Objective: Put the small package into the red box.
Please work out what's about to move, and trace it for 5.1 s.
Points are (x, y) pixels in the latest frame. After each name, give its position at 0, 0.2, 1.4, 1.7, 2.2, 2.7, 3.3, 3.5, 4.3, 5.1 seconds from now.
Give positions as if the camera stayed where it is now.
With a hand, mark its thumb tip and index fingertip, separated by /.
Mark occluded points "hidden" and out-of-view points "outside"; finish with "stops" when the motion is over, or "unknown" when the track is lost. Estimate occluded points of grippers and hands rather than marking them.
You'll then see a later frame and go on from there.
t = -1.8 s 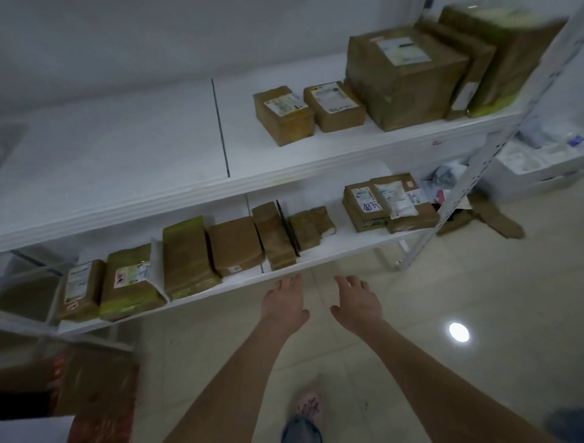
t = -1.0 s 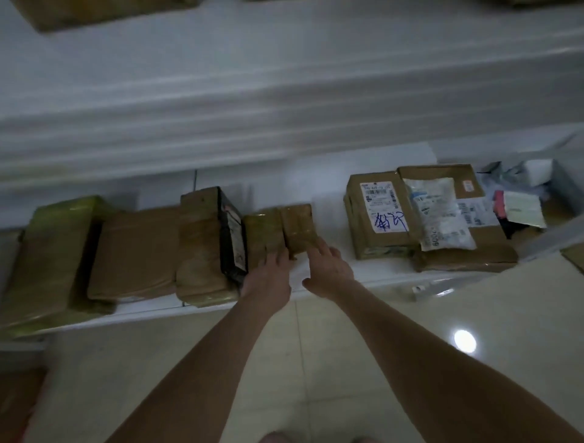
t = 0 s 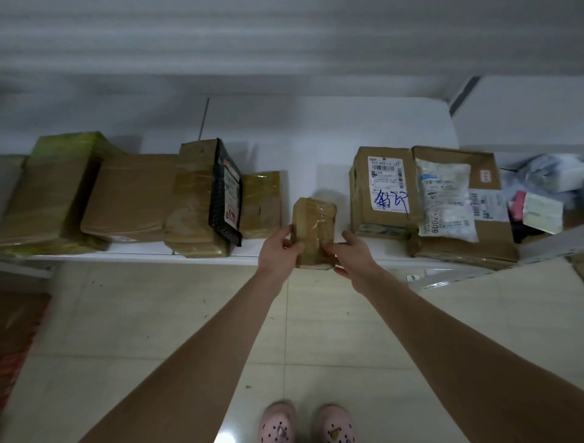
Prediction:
small taped package with white label: (314, 233) (315, 233) (315, 243) (300, 258) (261, 266) (56, 378) outside hidden outside outside
left hand: (301, 244)/(295, 225) (290, 243)/(297, 230) (296, 259)/(291, 247) (279, 247)/(272, 226) (248, 299)/(237, 264) (59, 427)/(52, 370) outside outside outside outside
right hand: (321, 243)/(339, 233) (326, 255)/(324, 231) (328, 254)/(372, 235) (316, 255)/(312, 228) (284, 269)/(281, 255) (112, 361)/(114, 326) outside outside outside outside

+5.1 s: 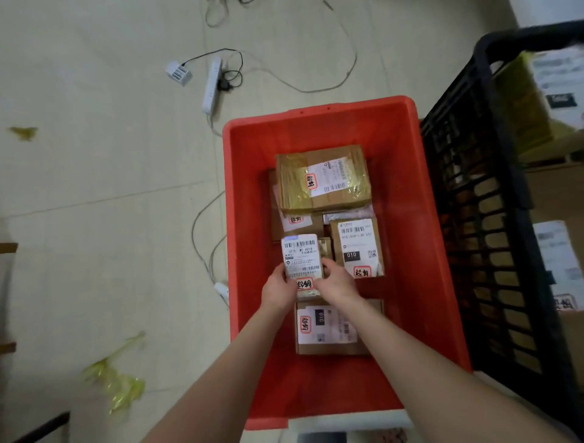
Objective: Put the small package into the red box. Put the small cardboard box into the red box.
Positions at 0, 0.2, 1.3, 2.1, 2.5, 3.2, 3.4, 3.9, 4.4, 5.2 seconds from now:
left hand: (293, 280)/(292, 263) (301, 280)/(290, 256) outside unknown
right hand: (314, 278)/(315, 260) (325, 280)/(331, 253) outside unknown

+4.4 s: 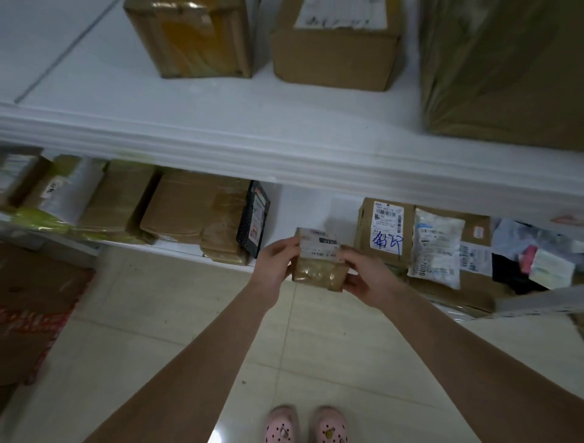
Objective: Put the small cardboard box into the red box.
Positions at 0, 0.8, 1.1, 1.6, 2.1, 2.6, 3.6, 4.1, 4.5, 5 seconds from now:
small cardboard box with yellow tape: (320, 259) (314, 243) (304, 258) (288, 264) (264, 269) (134, 312) outside outside outside outside
left hand: (301, 251)/(307, 243) (303, 260)/(294, 255) (282, 249)/(264, 233) (276, 275)/(266, 233) (250, 302)/(240, 261) (113, 365)/(99, 302) outside outside outside outside
right hand: (332, 253)/(329, 248) (318, 261)/(340, 256) (317, 267)/(327, 239) (307, 259)/(313, 243) (282, 277)/(283, 248) (160, 332)/(152, 277) outside outside outside outside

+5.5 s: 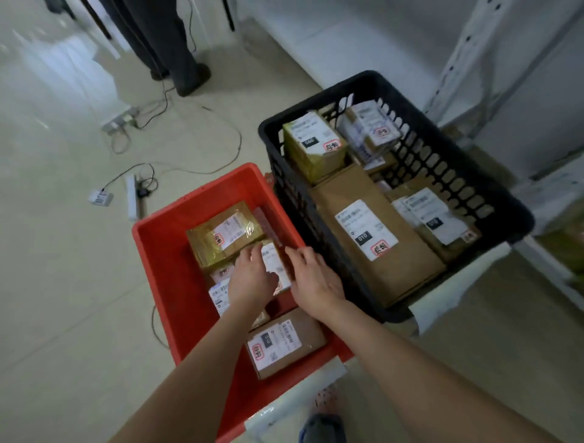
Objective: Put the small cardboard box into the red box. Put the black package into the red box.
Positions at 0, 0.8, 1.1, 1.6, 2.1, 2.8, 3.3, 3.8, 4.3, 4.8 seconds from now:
left hand: (274, 273)/(257, 240) outside outside outside outside outside outside outside outside outside
right hand: (295, 280)/(288, 241) outside outside outside outside outside outside outside outside outside

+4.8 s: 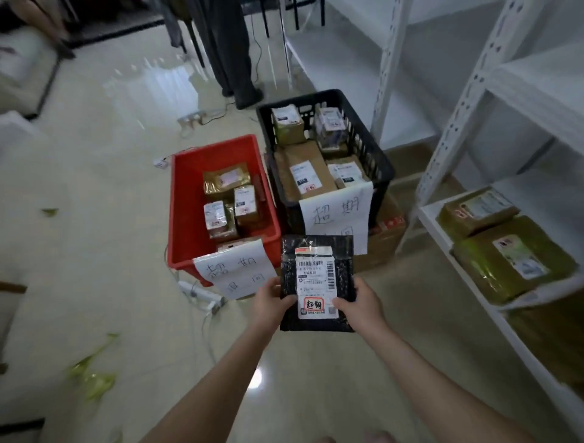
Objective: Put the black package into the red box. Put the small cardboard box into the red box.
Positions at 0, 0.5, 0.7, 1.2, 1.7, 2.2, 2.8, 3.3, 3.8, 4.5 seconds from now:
black bubble mailer package: (318, 282) (250, 195) (230, 187) (224, 226) (235, 244) (237, 240) (237, 240) hidden hidden hidden
left hand: (296, 297)/(288, 283) (233, 219)/(215, 223) (220, 208)/(220, 212) (208, 231)/(204, 229) (223, 251)/(219, 250) (236, 198)/(231, 181) (418, 272)/(437, 235) outside outside outside
right hand: (334, 300)/(338, 282) (262, 205)/(264, 197) (239, 204)/(243, 195) (238, 218)/(248, 212) (245, 238)/(255, 232) (251, 193)/(255, 173) (446, 291)/(477, 263) outside outside outside

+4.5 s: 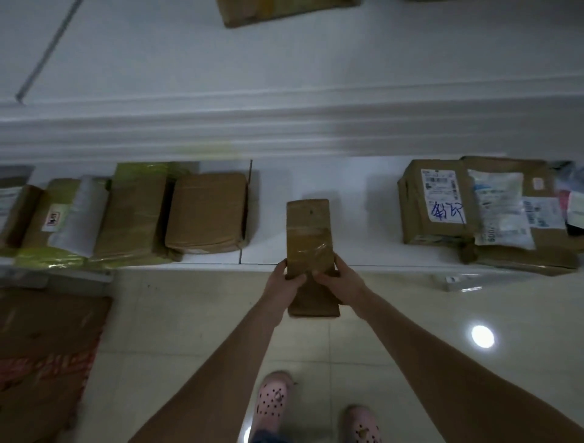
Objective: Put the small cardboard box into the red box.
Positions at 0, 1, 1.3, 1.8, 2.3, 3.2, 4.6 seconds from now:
long narrow cardboard box: (310, 258) (331, 249) (341, 275) (336, 271) (326, 274) (138, 372) outside
left hand: (305, 275)/(296, 261) (301, 215)/(335, 239) (331, 246)/(340, 243) (324, 295)/(325, 246) (323, 322)/(298, 257) outside/(40, 415) outside
right hand: (309, 269)/(325, 254) (372, 287)/(364, 257) (384, 297)/(367, 252) (362, 296)/(360, 249) (356, 319)/(346, 260) (107, 442)/(107, 351) outside

